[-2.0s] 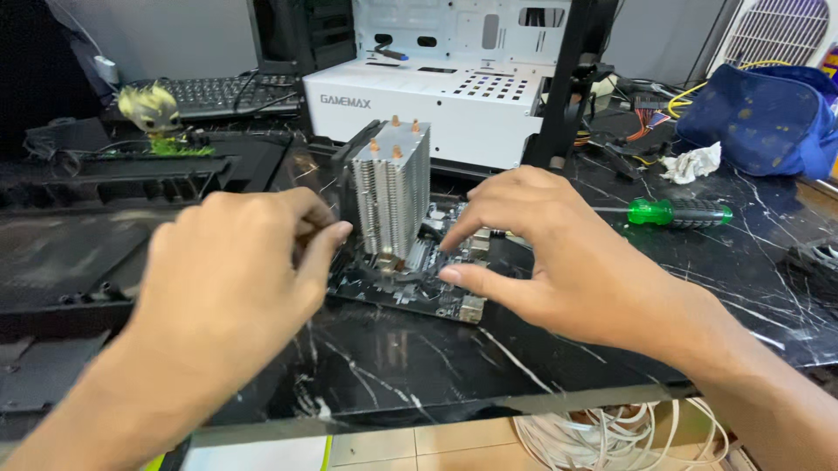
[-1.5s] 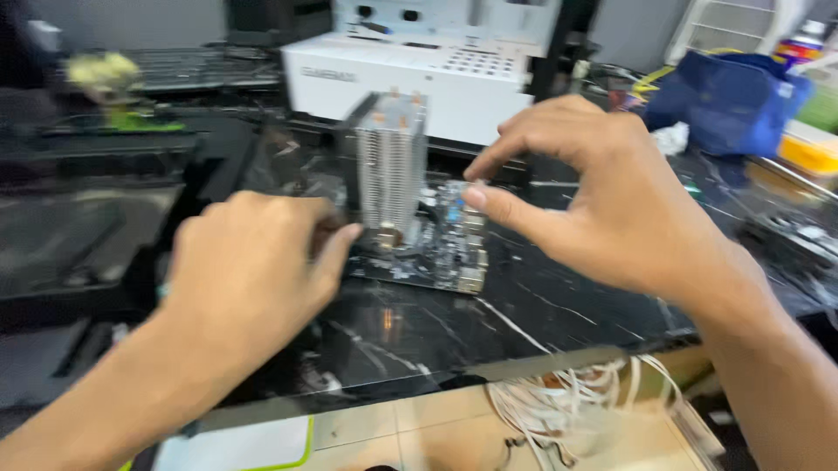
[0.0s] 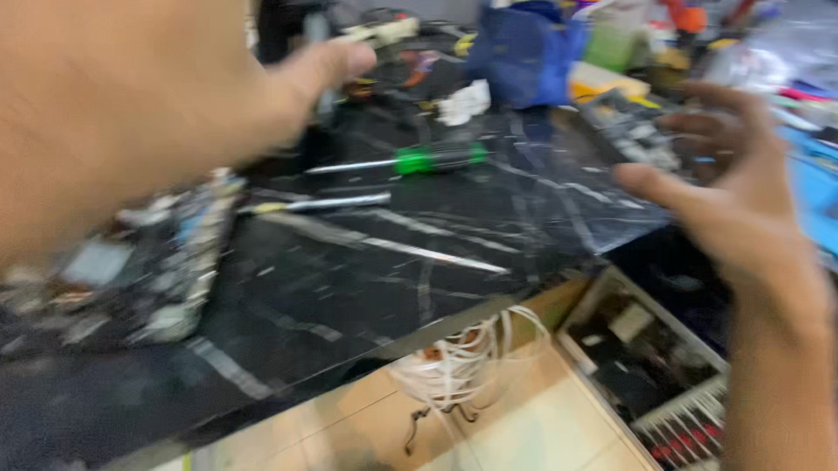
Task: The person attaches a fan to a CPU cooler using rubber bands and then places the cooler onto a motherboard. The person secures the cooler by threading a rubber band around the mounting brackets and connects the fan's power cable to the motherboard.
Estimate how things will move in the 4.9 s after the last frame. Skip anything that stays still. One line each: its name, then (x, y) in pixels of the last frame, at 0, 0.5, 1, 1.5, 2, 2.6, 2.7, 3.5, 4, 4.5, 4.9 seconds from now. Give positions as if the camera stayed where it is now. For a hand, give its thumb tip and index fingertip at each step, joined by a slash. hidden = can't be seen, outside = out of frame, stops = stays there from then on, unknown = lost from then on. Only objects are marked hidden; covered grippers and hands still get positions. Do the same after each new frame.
black fan with white blades: (642, 133) (251, 157) (318, 145) (53, 192) (28, 234) outside (53, 149) (238, 145) (300, 87) (291, 177) (277, 183)
motherboard with tower heatsink: (111, 262) (84, 267) outside hidden hidden hidden hidden hidden hidden hidden hidden
left hand: (333, 39)/(160, 82) (68, 128)/(46, 153) (47, 140)/outside outside (130, 327)/outside (94, 337)/outside (124, 330)/outside unknown
right hand: (615, 179)/(676, 92) (258, 145)/(273, 148) (318, 133)/(321, 137) (97, 285)/(16, 38) unknown

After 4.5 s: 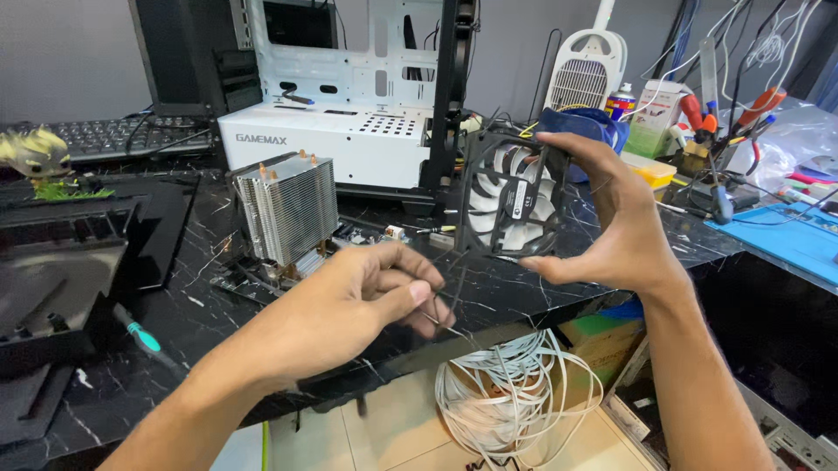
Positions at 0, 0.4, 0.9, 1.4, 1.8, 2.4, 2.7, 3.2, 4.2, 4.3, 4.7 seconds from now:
black fan with white blades: (513, 196) (505, 199) (494, 220) (462, 183) (461, 205) (447, 213) (444, 235) (457, 253) (457, 241) (456, 232) (443, 225)
left hand: (427, 283)/(440, 292) (391, 261)/(417, 296) (431, 200)/(421, 157) (425, 182)/(420, 191) (428, 206)/(404, 235) (408, 216)/(400, 230) (411, 238)/(424, 231) (426, 253)/(446, 252) (419, 240)/(419, 209) (419, 237)/(422, 207) (407, 237)/(409, 209)
right hand: (525, 256)/(547, 139) (514, 255)/(544, 143) (496, 274)/(543, 156) (514, 247)/(549, 216) (512, 241)/(513, 231) (514, 284)/(528, 256) (511, 314)/(524, 251) (496, 321)/(534, 249) (508, 272)/(495, 255) (521, 265)/(517, 248) (522, 280)/(539, 296)

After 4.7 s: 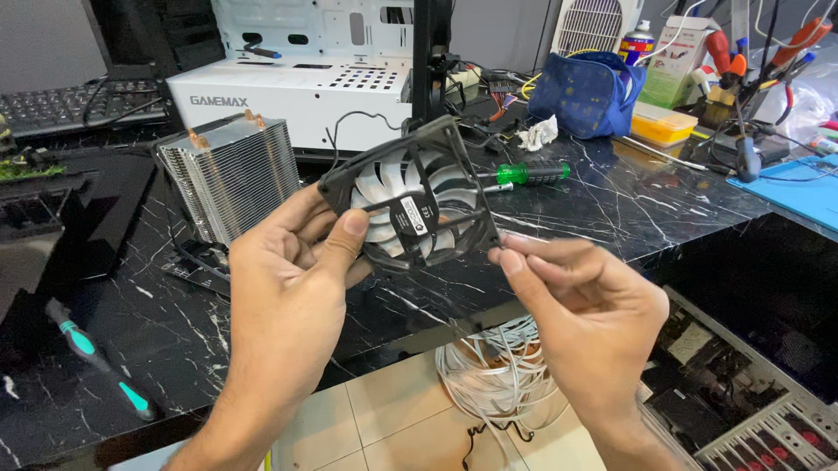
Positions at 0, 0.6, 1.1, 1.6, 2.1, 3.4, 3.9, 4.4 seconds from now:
black fan with white blades: (410, 199) (432, 241) (437, 254) (455, 269) (441, 272) (436, 392) (428, 384) (442, 328)
left hand: (365, 216)/(370, 181) (378, 239)/(379, 199) (385, 243)/(388, 206) (408, 253)/(413, 211) (420, 203)/(430, 202) (388, 244)/(380, 243) (380, 224)/(384, 227) (409, 259)/(403, 187)
right hand: (506, 263)/(526, 283) (466, 281)/(466, 180) (509, 255)/(512, 243) (529, 295)/(517, 238) (489, 255)/(490, 235) (483, 313)/(490, 329) (486, 316)/(478, 315) (505, 288)/(491, 258)

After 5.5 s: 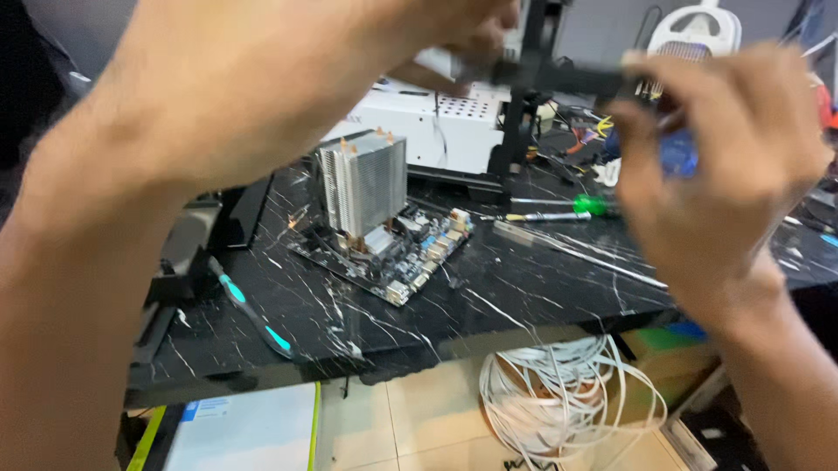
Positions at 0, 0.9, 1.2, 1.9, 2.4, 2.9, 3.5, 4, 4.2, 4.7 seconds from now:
black fan with white blades: (563, 79) (494, 96) (468, 147) (420, 213) (507, 286) (497, 162) (401, 192) (387, 201) stops
right hand: (621, 76)/(656, 57) (444, 232)/(500, 183) (543, 195)/(577, 119) (534, 330)/(515, 216) (518, 348)/(517, 174) (476, 229)/(525, 48) (409, 233)/(386, 128) (393, 233)/(369, 147) (392, 231)/(370, 148) (389, 229)/(386, 163)

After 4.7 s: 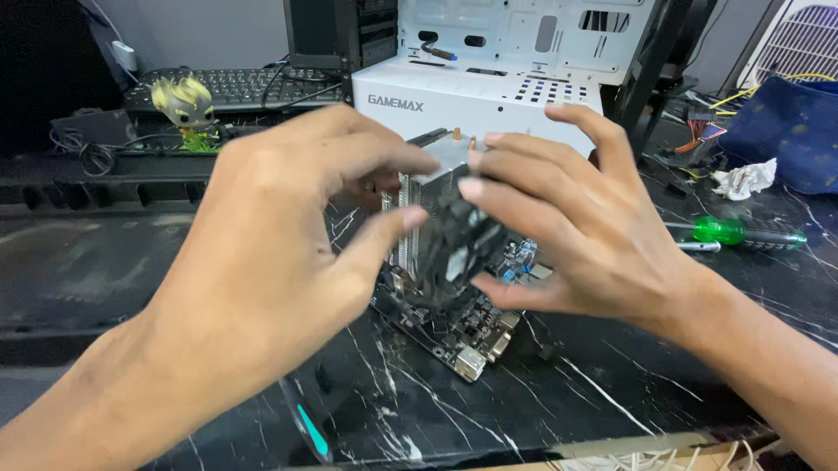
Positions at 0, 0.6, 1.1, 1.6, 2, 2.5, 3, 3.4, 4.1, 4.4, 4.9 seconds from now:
black fan with white blades: (458, 242) (475, 264) (475, 255) (460, 234) (456, 229) (460, 227) (464, 226) (471, 225) stops
left hand: (419, 214)/(433, 174) (440, 235)/(484, 226) (443, 231)/(440, 217) (360, 133)/(408, 172) (431, 99)/(397, 133) (413, 205)/(441, 151) (465, 307)/(454, 158) (457, 301)/(461, 176) (454, 311)/(459, 174) stops
right hand: (459, 267)/(469, 187) (476, 292)/(514, 203) (479, 270)/(510, 191) (463, 271)/(463, 178) (463, 274)/(455, 175) (460, 270)/(454, 174) (463, 270)/(481, 154) (521, 232)/(528, 108) (517, 104)/(523, 119) (502, 117)/(493, 129) (500, 153)/(474, 133)

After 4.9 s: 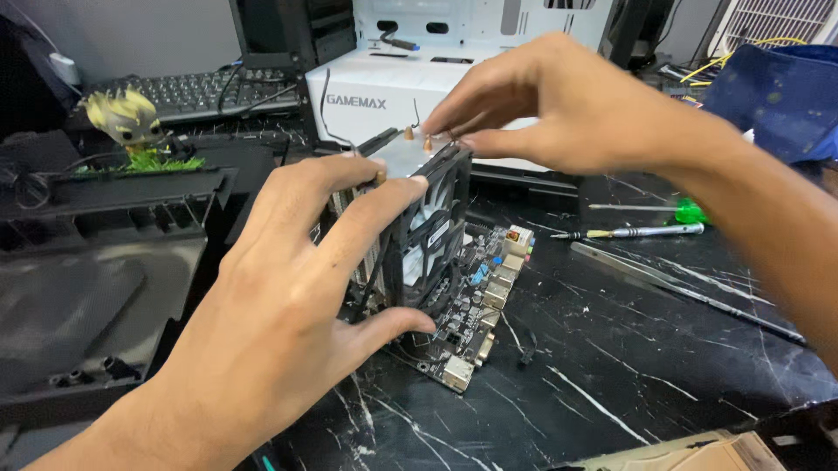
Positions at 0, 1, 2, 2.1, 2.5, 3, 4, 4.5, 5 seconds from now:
left hand: (423, 330)/(412, 186) (423, 318)/(407, 189) (426, 314)/(412, 183) (426, 312)/(411, 184) (421, 317)/(407, 184) (415, 307)/(411, 180) (421, 282)/(404, 184) (420, 288)/(406, 187) (415, 264)/(407, 185)
right hand: (459, 152)/(429, 131) (460, 260)/(481, 265) (469, 254)/(511, 262) (480, 241)/(500, 251) (461, 226)/(457, 219) (493, 217)/(492, 193) (408, 327)/(402, 317) (408, 320)/(418, 316) (392, 299)/(399, 306)

